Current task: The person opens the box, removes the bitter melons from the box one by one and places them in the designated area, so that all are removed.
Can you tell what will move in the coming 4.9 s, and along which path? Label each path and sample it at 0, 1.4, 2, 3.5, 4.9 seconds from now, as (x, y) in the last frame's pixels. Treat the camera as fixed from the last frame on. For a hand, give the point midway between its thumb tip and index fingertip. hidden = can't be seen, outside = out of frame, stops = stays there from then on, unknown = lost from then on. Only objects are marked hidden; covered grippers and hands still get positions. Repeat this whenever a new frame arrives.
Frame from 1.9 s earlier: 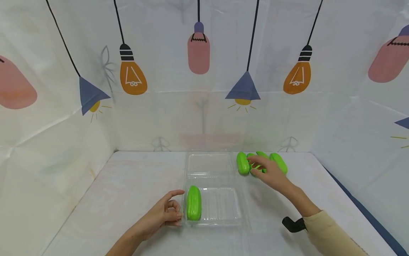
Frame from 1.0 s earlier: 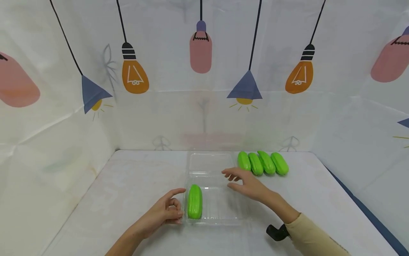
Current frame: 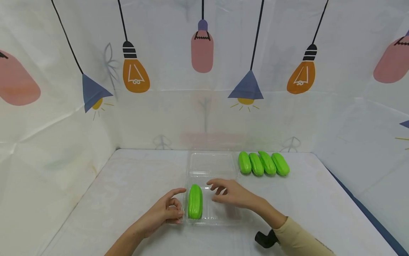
green bitter melon: (195, 201) (193, 202) (194, 201) (195, 199) (203, 193)
right hand: (210, 194) (197, 201) (195, 200) (193, 199) (203, 193)

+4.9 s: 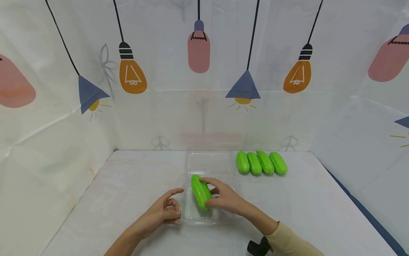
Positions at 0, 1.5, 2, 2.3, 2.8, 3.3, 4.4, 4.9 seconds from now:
green bitter melon: (201, 193) (219, 177) (225, 174) (229, 171) (237, 165) (244, 162) (256, 160) (264, 158)
right hand: (201, 193) (221, 177) (228, 174) (232, 171) (240, 166) (247, 163) (262, 159) (270, 156)

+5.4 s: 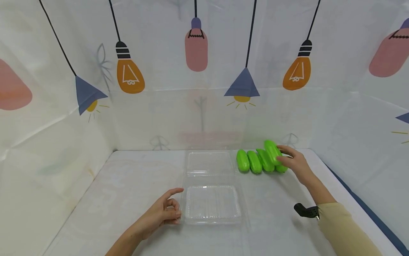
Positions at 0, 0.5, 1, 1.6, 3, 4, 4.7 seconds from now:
green bitter melon: (273, 153) (282, 153) (289, 153) (293, 159) stops
right hand: (281, 152) (290, 152) (298, 153) (301, 158) (300, 161) (301, 163) unknown

